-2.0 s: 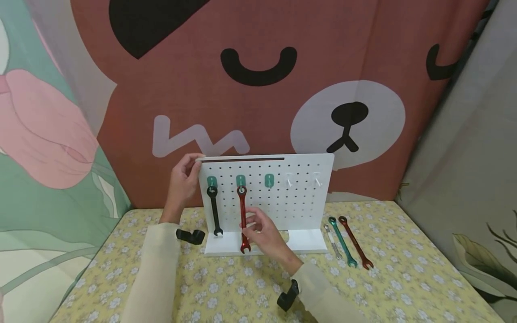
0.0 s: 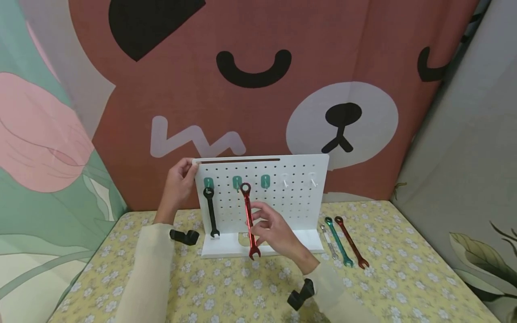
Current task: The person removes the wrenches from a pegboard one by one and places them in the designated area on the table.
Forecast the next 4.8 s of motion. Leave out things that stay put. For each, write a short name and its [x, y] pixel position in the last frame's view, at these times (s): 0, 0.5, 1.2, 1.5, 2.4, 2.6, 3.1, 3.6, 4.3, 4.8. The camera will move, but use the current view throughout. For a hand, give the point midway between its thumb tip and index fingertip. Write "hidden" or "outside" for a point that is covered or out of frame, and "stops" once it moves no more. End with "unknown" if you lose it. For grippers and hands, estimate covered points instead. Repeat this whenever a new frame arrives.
bright red wrench: [250, 221] [277, 228] [314, 238] [330, 239] [363, 236] stops
right hand: [250, 216] [277, 223] [314, 233] [331, 232] [362, 229] stops

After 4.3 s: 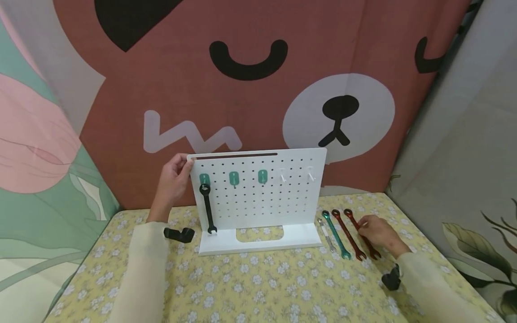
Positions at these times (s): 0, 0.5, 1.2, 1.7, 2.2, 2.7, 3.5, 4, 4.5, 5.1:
black wrench: [208, 209] [208, 209] [208, 209] [208, 209] [208, 209] [208, 209] [209, 209] [209, 211] [209, 217] [209, 222]
right hand: [362, 229] [361, 226] [322, 221] [269, 225] [235, 218] [220, 211] [207, 210] [205, 209] [208, 212] [210, 213]

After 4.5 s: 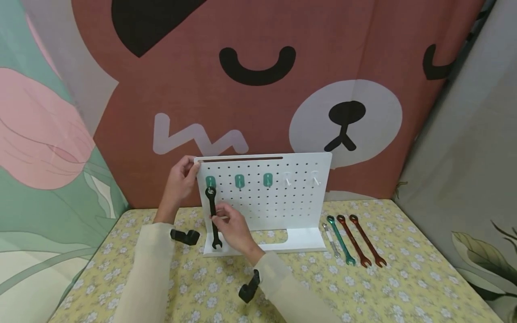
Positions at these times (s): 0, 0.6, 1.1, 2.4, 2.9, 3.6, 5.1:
black wrench: [214, 218] [214, 223] [214, 225] [218, 222] [232, 230] [268, 256] [352, 247]
right hand: [213, 213] [214, 214] [214, 216] [216, 211] [229, 219] [265, 243] [349, 234]

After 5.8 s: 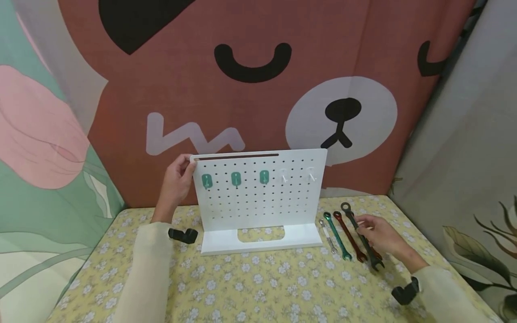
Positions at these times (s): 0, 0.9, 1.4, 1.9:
black wrench: [361, 235] [375, 233] stops
right hand: [358, 224] [373, 223] stops

